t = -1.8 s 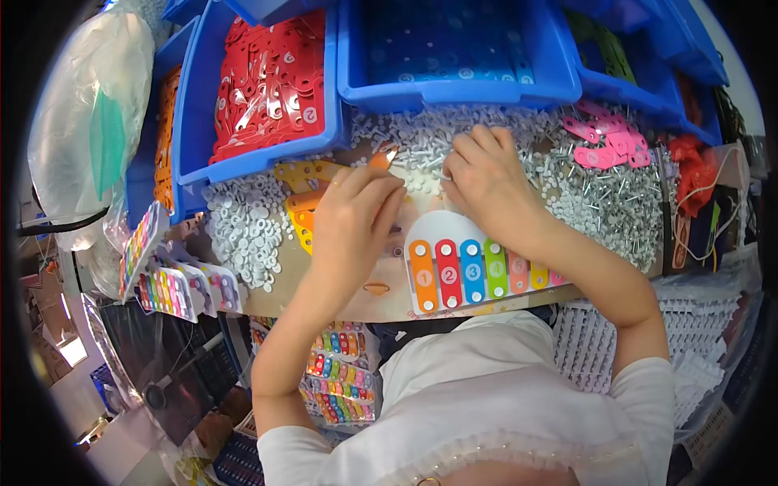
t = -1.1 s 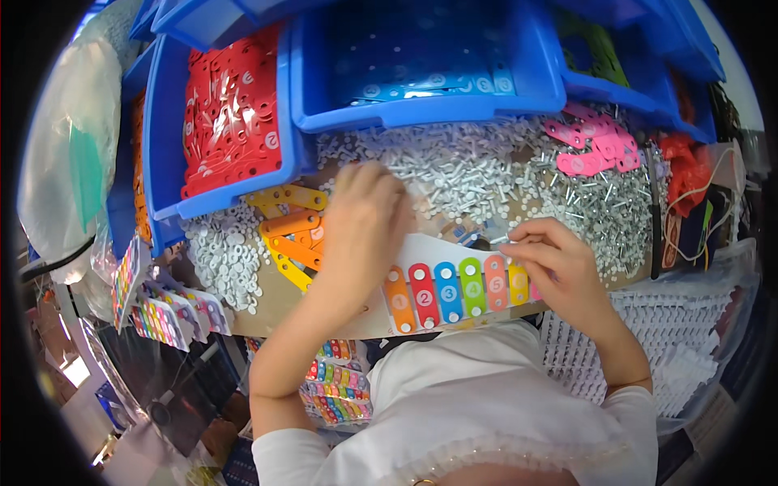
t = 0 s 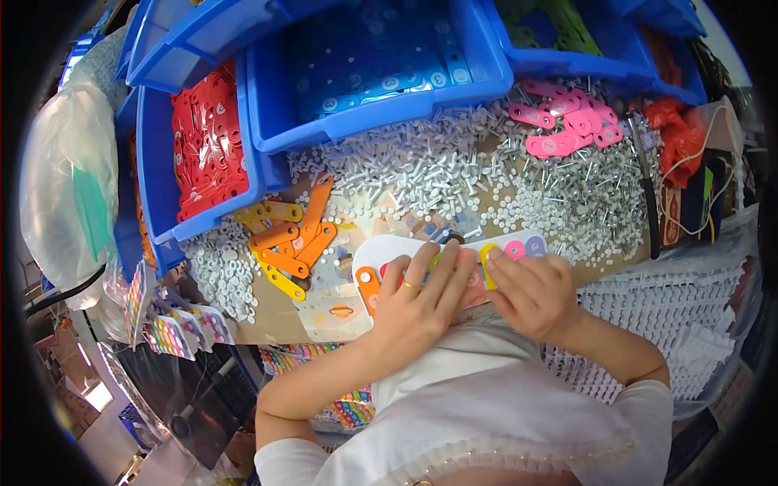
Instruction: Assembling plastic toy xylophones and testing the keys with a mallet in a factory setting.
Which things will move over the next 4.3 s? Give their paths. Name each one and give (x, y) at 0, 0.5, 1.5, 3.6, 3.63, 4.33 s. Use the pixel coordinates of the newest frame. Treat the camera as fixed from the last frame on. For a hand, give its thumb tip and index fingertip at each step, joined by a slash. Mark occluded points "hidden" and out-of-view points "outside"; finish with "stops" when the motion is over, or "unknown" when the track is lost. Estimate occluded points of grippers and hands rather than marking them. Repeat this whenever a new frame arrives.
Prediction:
left hand: (469, 293)/(469, 257) (466, 209)/(470, 197) (470, 315)/(472, 303) (484, 294)/(501, 264) (486, 290)/(505, 260) (448, 163)/(466, 140)
right hand: (498, 284)/(495, 266) (503, 181)/(510, 178) (508, 311)/(504, 303) (532, 272)/(536, 258) (535, 267)/(538, 253) (481, 204)/(487, 190)

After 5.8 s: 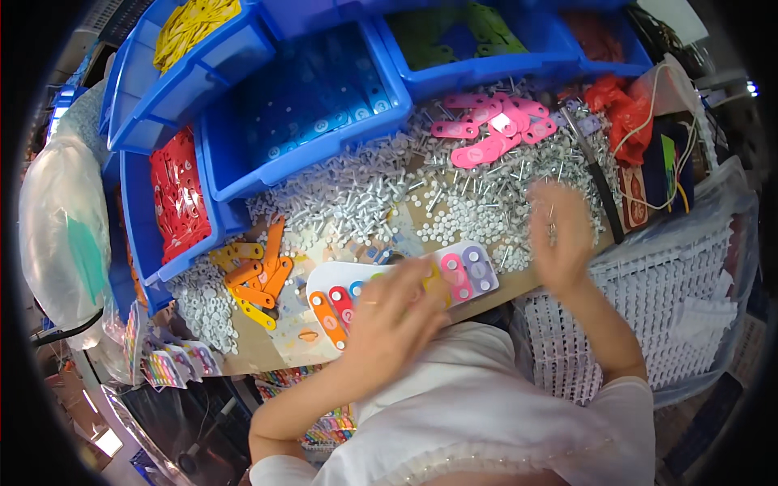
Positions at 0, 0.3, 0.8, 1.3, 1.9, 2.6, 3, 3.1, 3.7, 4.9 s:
small mallet with black handle: (594, 168) (594, 155) (587, 160) (525, 285) (463, 303) (409, 313) (415, 345) (426, 351) (467, 355) (515, 320)
left hand: (423, 311)/(432, 276) (325, 299)/(312, 272) (339, 295)/(332, 287) (335, 291)/(332, 279) (345, 294)/(339, 278) (346, 300)/(337, 278) unknown
right hand: (528, 218)/(527, 199) (579, 112)/(582, 102) (575, 170)/(576, 159) (511, 290)/(508, 292) (455, 302)/(459, 295) (404, 324)/(414, 314) (419, 360)/(424, 346) (421, 363)/(426, 349) (456, 360)/(451, 343) (514, 322)/(507, 322)

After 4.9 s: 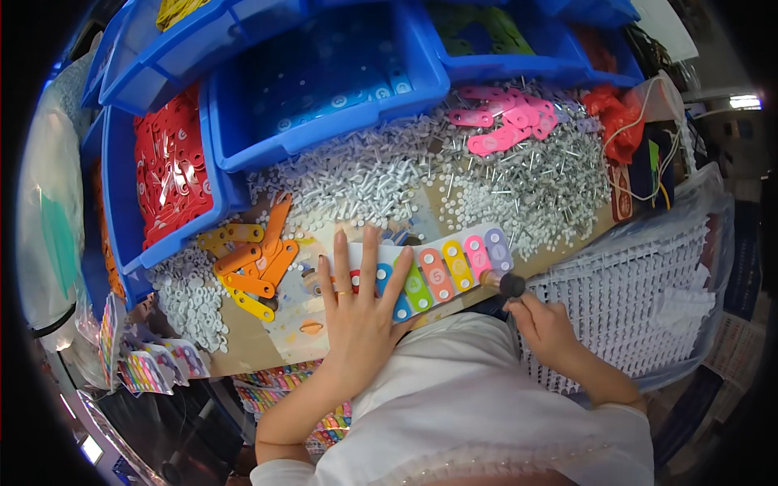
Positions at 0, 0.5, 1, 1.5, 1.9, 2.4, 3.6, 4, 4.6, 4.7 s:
toy xylophone with colored keys: (422, 277) (423, 277) (412, 283) (415, 281) (413, 281) (427, 276) (272, 409) (287, 398) (308, 379) (325, 397)
small mallet with black handle: (520, 304) (568, 249) (524, 263) (565, 316) (566, 247) (569, 179) stops
left hand: (419, 315)/(409, 251) (414, 323)/(393, 257) (492, 282)/(487, 225) (492, 279)/(485, 215) (488, 288)/(487, 230) (372, 334)/(338, 293) (262, 428)/(259, 410) (281, 400)/(283, 381) (293, 402)/(292, 392) (312, 414)/(315, 411)
right hand: (520, 306)/(511, 306) (571, 229)/(545, 232) (506, 252)/(505, 248) (543, 304)/(531, 296) (563, 229)/(550, 238) (518, 265)/(511, 224) (315, 398)/(284, 375) (313, 437)/(274, 409) (340, 396)/(311, 392) (332, 386)/(307, 387)

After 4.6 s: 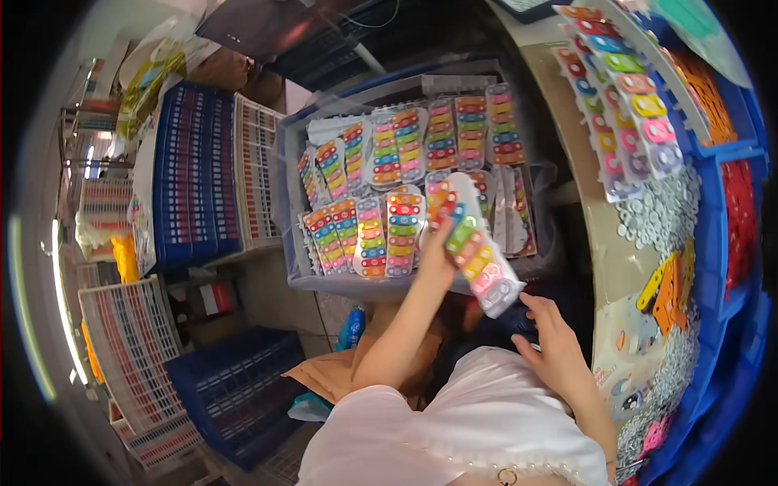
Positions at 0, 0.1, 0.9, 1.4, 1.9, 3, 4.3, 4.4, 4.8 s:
toy xylophone with colored keys: (477, 247) (414, 235) (385, 127) (395, 110) hidden hidden hidden hidden hidden
white plastic xylophone base: hidden hidden hidden hidden hidden (650, 398) (598, 394) (609, 401) (602, 410)
left hand: (444, 218)/(448, 212) (392, 215)/(388, 214) (363, 122)/(361, 126) (416, 122)/(413, 119) (393, 84)/(370, 77) (673, 360)/(671, 351) (593, 376)/(613, 376) (615, 386)/(628, 380) (644, 392)/(650, 396)
right hand: (523, 336)/(530, 302) (534, 328)/(536, 298) (581, 300)/(577, 288) (568, 310)/(568, 294) (723, 362)/(736, 364) (626, 379)/(649, 370) (565, 432)/(596, 422) (582, 435)/(612, 426) (639, 414)/(643, 415)

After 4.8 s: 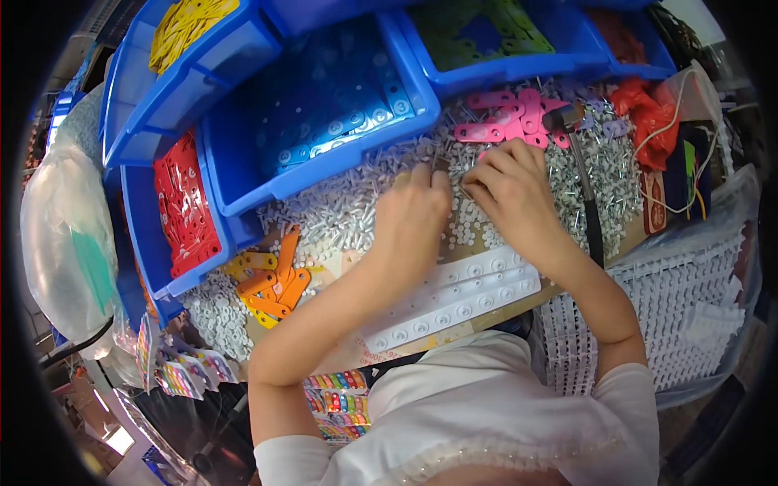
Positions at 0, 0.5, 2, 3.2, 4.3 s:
left hand: (427, 208)/(433, 191) (379, 220)/(383, 190) (374, 326)/(370, 312) (405, 218)/(400, 210) (418, 320)/(420, 306)
right hand: (469, 192)/(473, 182) (453, 203)/(450, 187) (420, 309)/(404, 306) (462, 206)/(459, 196) (461, 302)/(448, 291)

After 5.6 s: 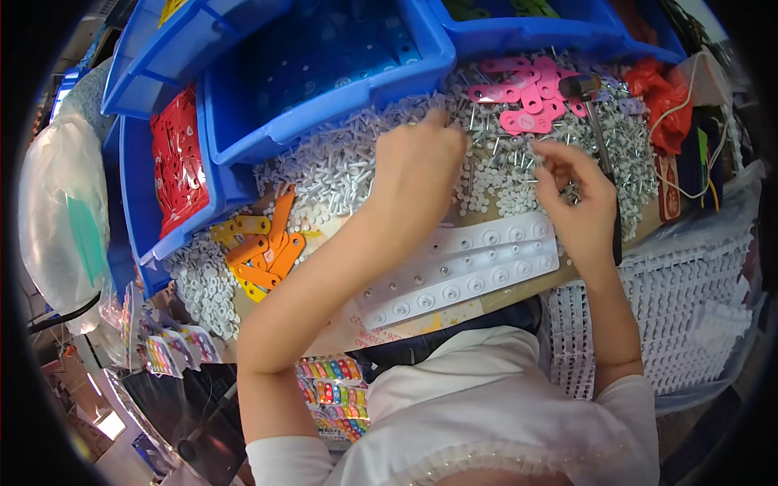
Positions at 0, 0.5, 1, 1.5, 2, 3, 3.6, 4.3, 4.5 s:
white plastic xylophone base: (456, 267) (449, 268) (446, 263) (440, 259) (451, 270) stops
left hand: (455, 151)/(447, 151) (459, 163)/(465, 152) (467, 269)/(491, 242) (474, 293)/(506, 264) (430, 177)/(425, 168) (371, 211)/(378, 190) (479, 258)/(494, 228) (484, 284)/(510, 255) (384, 268)/(394, 247)
right hand: (535, 173)/(537, 157) (513, 254)/(513, 249) (507, 263)/(508, 258) (519, 238)/(517, 230) (461, 171)/(460, 155) (482, 124)/(487, 119) (525, 169)/(528, 156) (550, 250)/(556, 245) (547, 262)/(553, 253)

